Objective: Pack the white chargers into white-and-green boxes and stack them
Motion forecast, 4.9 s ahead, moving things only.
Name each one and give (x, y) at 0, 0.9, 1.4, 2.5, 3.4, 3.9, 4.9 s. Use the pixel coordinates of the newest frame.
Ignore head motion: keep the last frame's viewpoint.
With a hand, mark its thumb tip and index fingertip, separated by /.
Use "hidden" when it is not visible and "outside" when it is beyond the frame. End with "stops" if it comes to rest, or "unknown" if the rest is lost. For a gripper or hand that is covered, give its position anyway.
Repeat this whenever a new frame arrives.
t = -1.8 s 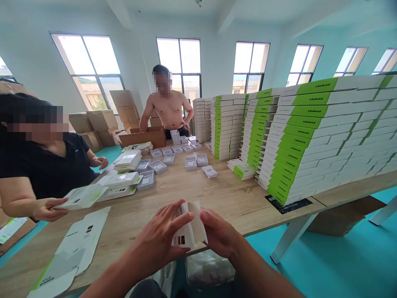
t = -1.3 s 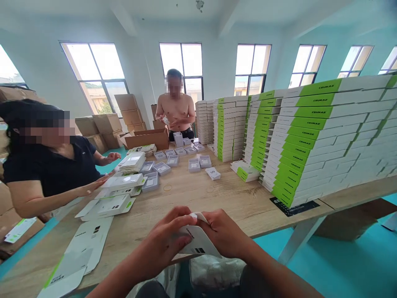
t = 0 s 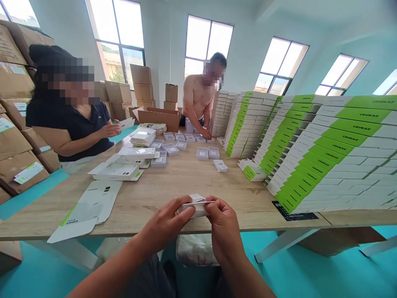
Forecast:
white-and-green box: (196, 207) (193, 201) (193, 199) (181, 164) (168, 158) (171, 160) (199, 214)
clear tray with white charger: (202, 153) (202, 153) (202, 153) (202, 153) (186, 172) (194, 182) (199, 199)
small white leaflet: (220, 166) (220, 166) (220, 166) (204, 166) hidden hidden hidden
left hand: (186, 214)/(194, 213) (179, 209)/(187, 201) (175, 190)/(176, 171) (176, 172)/(176, 165) (170, 164)/(166, 158) (169, 167)/(170, 159) (194, 215)/(188, 193)
right hand: (205, 202)/(209, 209) (200, 208)/(201, 198) (206, 194)/(206, 183) (213, 165)/(207, 160) (192, 175)/(184, 159) (201, 184)/(190, 168) (210, 209)/(217, 188)

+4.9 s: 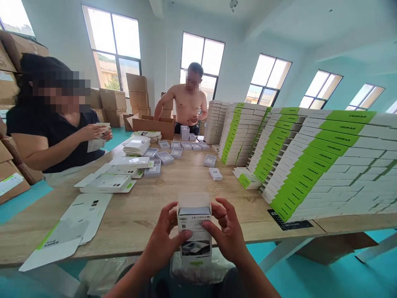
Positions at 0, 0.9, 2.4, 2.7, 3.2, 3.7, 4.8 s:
white-and-green box: (195, 230) (191, 230) (248, 172) stops
white-and-green box: (69, 229) (69, 229) (69, 229) (69, 229) (50, 251) (98, 241) (181, 244)
left hand: (189, 231)/(183, 206) (184, 222)/(185, 217) (192, 232)/(200, 220) unknown
right hand: (206, 223)/(212, 200) (201, 222)/(201, 221) (244, 176)/(247, 170) (235, 181)/(237, 175) (161, 243)/(156, 234) (151, 226)/(150, 215) (200, 215)/(194, 229)

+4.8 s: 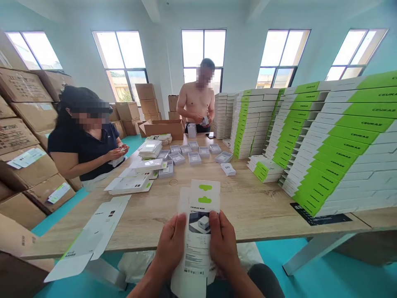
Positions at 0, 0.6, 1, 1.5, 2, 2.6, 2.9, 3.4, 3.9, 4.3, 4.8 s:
white-and-green box: (197, 238) (203, 228) (217, 220) (216, 225) (219, 229) (206, 217) (206, 219) (202, 220) (199, 205) (196, 192) (185, 171)
left hand: (189, 214)/(195, 218) (201, 224)/(201, 189) (195, 237)/(213, 207) (205, 233)/(214, 207) (200, 226)/(212, 231) (200, 221)/(211, 215) (196, 227)/(207, 223) (196, 229)/(203, 222) (190, 213)/(193, 204) (189, 198)/(184, 184) (188, 186)/(188, 176)
right hand: (210, 211)/(207, 224) (215, 209)/(209, 216) (232, 203)/(209, 207) (213, 211)/(215, 229) (220, 220)/(223, 234) (220, 221)/(217, 223) (218, 214)/(219, 212) (216, 218)/(214, 221) (213, 209)/(207, 199) (213, 196)/(210, 186) (225, 174)/(223, 170)

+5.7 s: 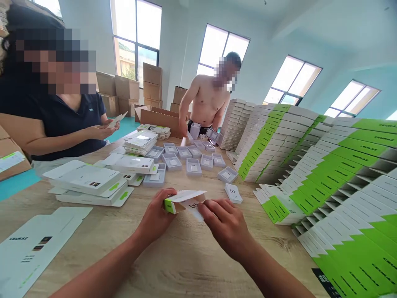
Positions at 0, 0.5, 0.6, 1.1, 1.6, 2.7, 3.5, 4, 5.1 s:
white-and-green box: (185, 201) (180, 202) (179, 199) (181, 197) (189, 211) (199, 279) (201, 293) stops
clear tray with white charger: (194, 166) (193, 167) (193, 173) (197, 233) (218, 251) (209, 278) hidden hidden hidden
left hand: (174, 208)/(178, 195) (174, 203)/(175, 190) (173, 202)/(173, 188) (173, 205)/(177, 192) (181, 222)/(188, 209) outside/(194, 283) outside outside outside
right hand: (206, 220)/(196, 211) (191, 180)/(192, 173) (190, 192)/(190, 184) (210, 261)/(198, 220) outside/(233, 239) outside outside outside outside

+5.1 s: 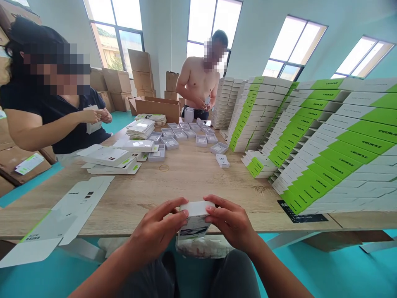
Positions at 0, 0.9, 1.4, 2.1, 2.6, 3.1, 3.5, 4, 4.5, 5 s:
white-and-green box: (196, 218) (256, 159) (260, 161) stops
white-and-green box: (62, 217) (62, 217) (41, 231) (134, 233) (183, 229) (185, 217) (204, 206) (201, 214) (204, 236) (199, 237)
right hand: (209, 219)/(203, 210) (260, 157)/(264, 153) unknown

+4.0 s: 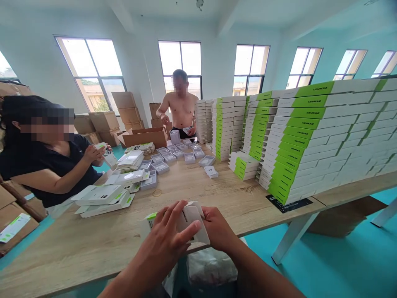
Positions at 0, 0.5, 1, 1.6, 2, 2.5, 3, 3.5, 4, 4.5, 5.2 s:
white-and-green box: (186, 225) (190, 241) (187, 242) (185, 226) (188, 225) (187, 230) (186, 222) (183, 232) (168, 194) (174, 188) (174, 190)
small white leaflet: (211, 171) (211, 171) (211, 171) (211, 171) (211, 171) (211, 171) (211, 171) (211, 171) (210, 171) (179, 184) hidden
left hand: (183, 235)/(197, 221) (172, 242)/(186, 231) (166, 252)/(183, 251) (171, 236)/(189, 224) (173, 239)/(181, 233) (170, 247)/(178, 236) (168, 238)/(172, 228) (166, 210)/(168, 194) (172, 189)/(168, 184) (168, 190)/(166, 184) (165, 192)/(164, 183)
right hand: (188, 217)/(190, 227) (188, 230)/(202, 246) (194, 231)/(200, 246) (191, 234)/(188, 234) (192, 226)/(197, 226) (193, 237)/(190, 231) (189, 228)/(188, 221) (194, 205)/(193, 197) (211, 175)/(209, 171) (189, 185)/(177, 178) (210, 163)/(200, 160)

